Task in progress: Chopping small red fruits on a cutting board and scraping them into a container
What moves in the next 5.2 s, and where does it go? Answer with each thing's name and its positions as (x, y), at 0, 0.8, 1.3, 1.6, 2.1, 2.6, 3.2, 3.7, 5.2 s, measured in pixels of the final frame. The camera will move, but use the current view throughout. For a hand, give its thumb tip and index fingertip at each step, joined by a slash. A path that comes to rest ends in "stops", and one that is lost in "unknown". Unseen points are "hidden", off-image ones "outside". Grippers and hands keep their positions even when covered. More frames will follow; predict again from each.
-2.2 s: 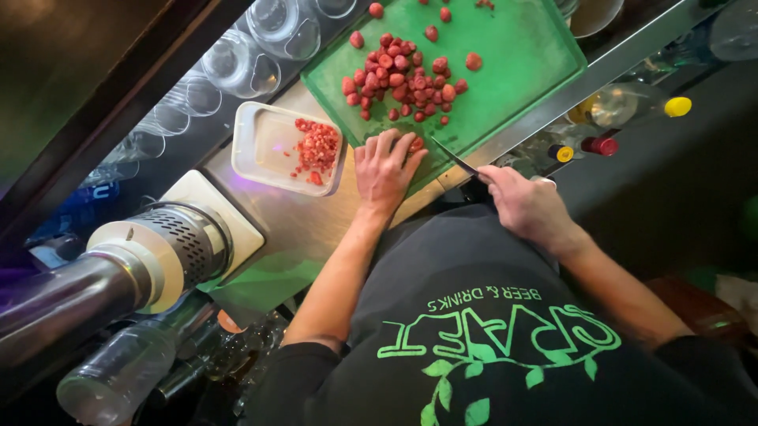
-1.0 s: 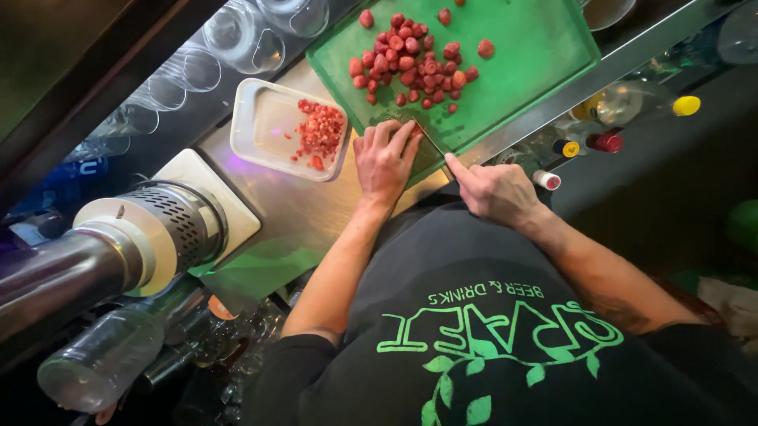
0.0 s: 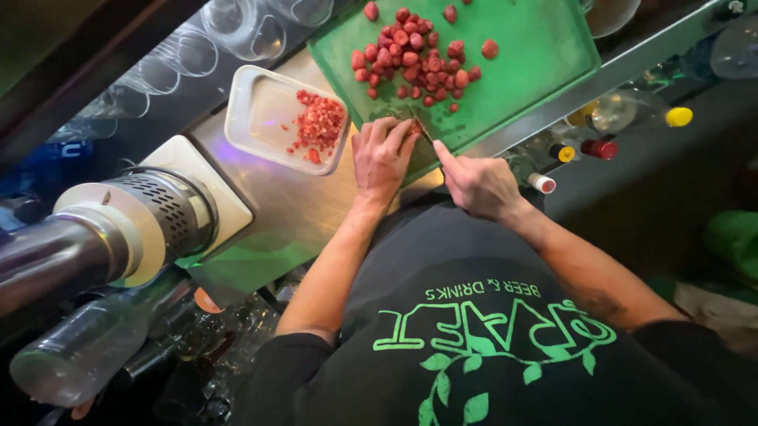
small kitchen knife: (430, 137) (426, 143) (424, 143) (420, 140) (421, 146) (439, 138) (442, 129) (391, 128) (430, 150)
small red strawberry: (415, 127) (414, 126) (413, 124) (414, 125) (413, 125) (411, 126) (412, 122) (362, 124) hidden
left hand: (418, 134)/(409, 122) (414, 134)/(404, 124) (412, 134)/(403, 127) (412, 134)/(404, 126) (409, 133)/(403, 130) (405, 135)/(397, 125) (386, 146)/(383, 143) (381, 171)/(375, 165) (377, 156)/(373, 144)
right hand: (448, 171)/(434, 144) (449, 179)/(435, 154) (447, 180)/(434, 156) (439, 170)/(424, 145) (440, 178)/(424, 151) (458, 159)/(442, 134) (469, 133)/(453, 124) (418, 136)/(405, 122) (458, 158)/(448, 149)

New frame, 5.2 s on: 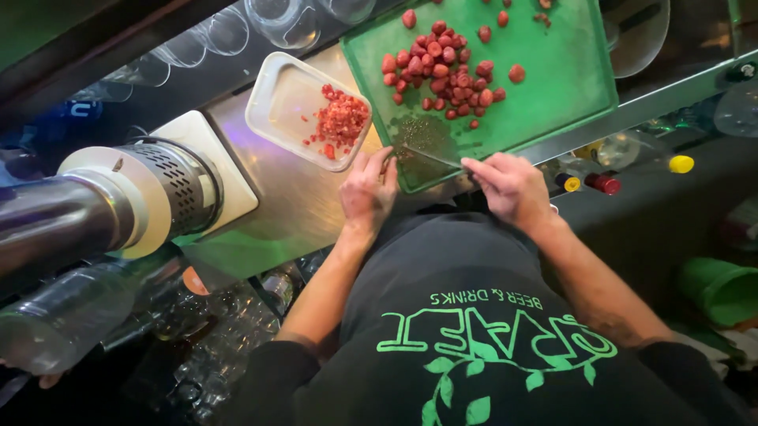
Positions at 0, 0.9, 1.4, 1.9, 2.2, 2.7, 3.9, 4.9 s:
small kitchen knife: (448, 162) (445, 148) (440, 143) (376, 142) (451, 165) (524, 165) (567, 162) (528, 150)
left hand: (394, 160)/(392, 148) (401, 143)/(407, 137) (397, 143)/(401, 137) (313, 145)/(310, 143) (302, 163)/(302, 142) (426, 71)/(431, 45) (428, 81)/(450, 57) (447, 113)/(454, 97)
right hand: (474, 174)/(465, 164) (478, 153)/(460, 145) (478, 151)/(459, 141) (403, 147)/(394, 137) (481, 175)/(471, 169) (541, 196)/(534, 181) (577, 191)/(578, 179) (540, 188)/(529, 173)

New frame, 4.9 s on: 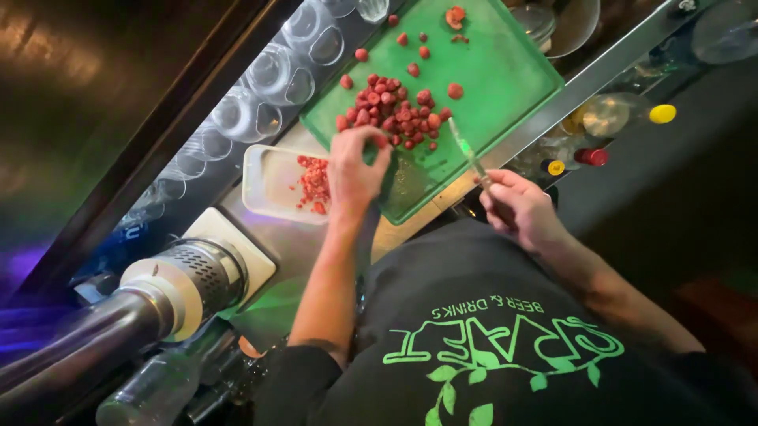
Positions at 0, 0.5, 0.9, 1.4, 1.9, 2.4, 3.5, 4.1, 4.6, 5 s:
small kitchen knife: (471, 157) (420, 188) (419, 195) (418, 195) (414, 191) (440, 188) (420, 192) (417, 191) (413, 188) (422, 199)
small red strawberry: (386, 143) (391, 182) stops
left hand: (388, 150)/(384, 137) (398, 196)/(384, 177) (398, 185)/(393, 180) (397, 184)/(393, 180) (397, 182)/(394, 180) (400, 185)/(395, 171) (392, 188)/(389, 180) (391, 188)/(388, 182) (390, 189)/(388, 182) (388, 184)/(384, 168)
right hand: (493, 188)/(481, 177) (452, 207)/(434, 192) (453, 217)/(431, 199) (452, 216)/(430, 199) (444, 210)/(420, 192) (477, 204)/(457, 193) (459, 197)/(433, 192) (457, 197)/(432, 192) (446, 197)/(421, 190) (446, 207)/(433, 199)

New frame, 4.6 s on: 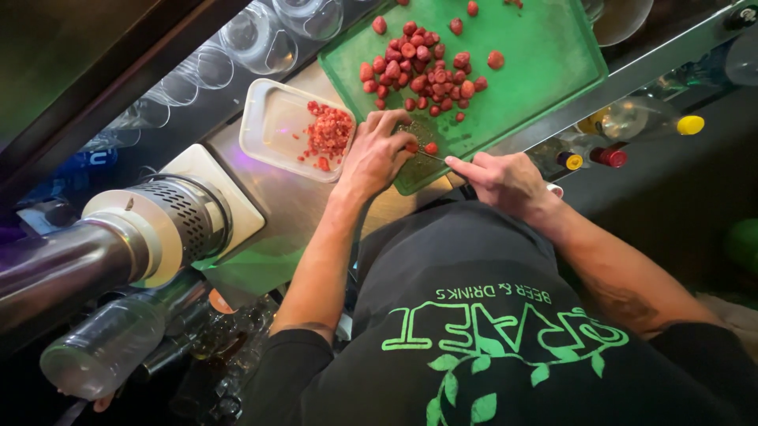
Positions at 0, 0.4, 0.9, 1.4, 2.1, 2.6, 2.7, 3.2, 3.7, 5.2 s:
small kitchen knife: (437, 157) (445, 172) (456, 175) (444, 165) (430, 169) (427, 167) (433, 171) (432, 170) (429, 172) (447, 160)
small red strawberry: (411, 147) (413, 146) (417, 140) (409, 163) (406, 163) (404, 159) (404, 160) (405, 158) (404, 160) (413, 150)
left hand: (412, 155)/(411, 147) (409, 150)/(408, 132) (418, 148)/(416, 133) (409, 166)/(410, 155) (408, 163)/(405, 159) (406, 162)/(402, 160) (406, 163)/(402, 160) (407, 164)/(402, 162) (403, 164)/(400, 163) (419, 161)/(406, 147)
right hand: (471, 173)/(446, 162) (468, 183)/(457, 174) (488, 191)/(477, 175) (483, 185)/(458, 168) (469, 189)/(440, 172) (464, 187)/(434, 169) (475, 195)/(445, 174) (479, 195)/(444, 174) (470, 195)/(439, 175) (477, 184)/(462, 168)

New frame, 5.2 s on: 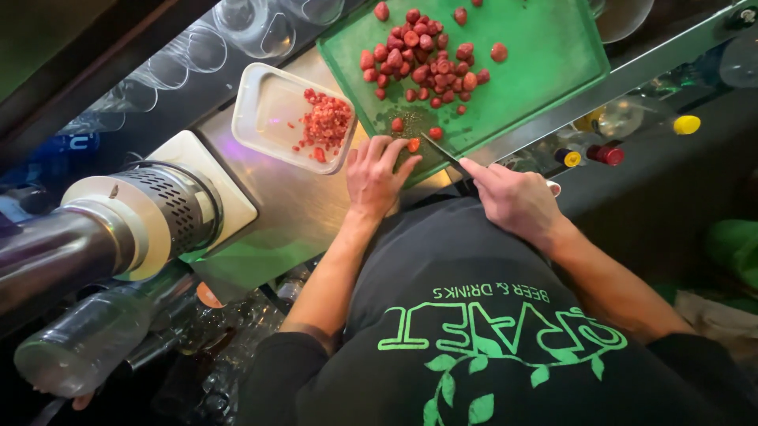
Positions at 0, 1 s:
small kitchen knife: (448, 155) (432, 155)
right hand: (477, 181)/(463, 164) (465, 188)/(440, 166)

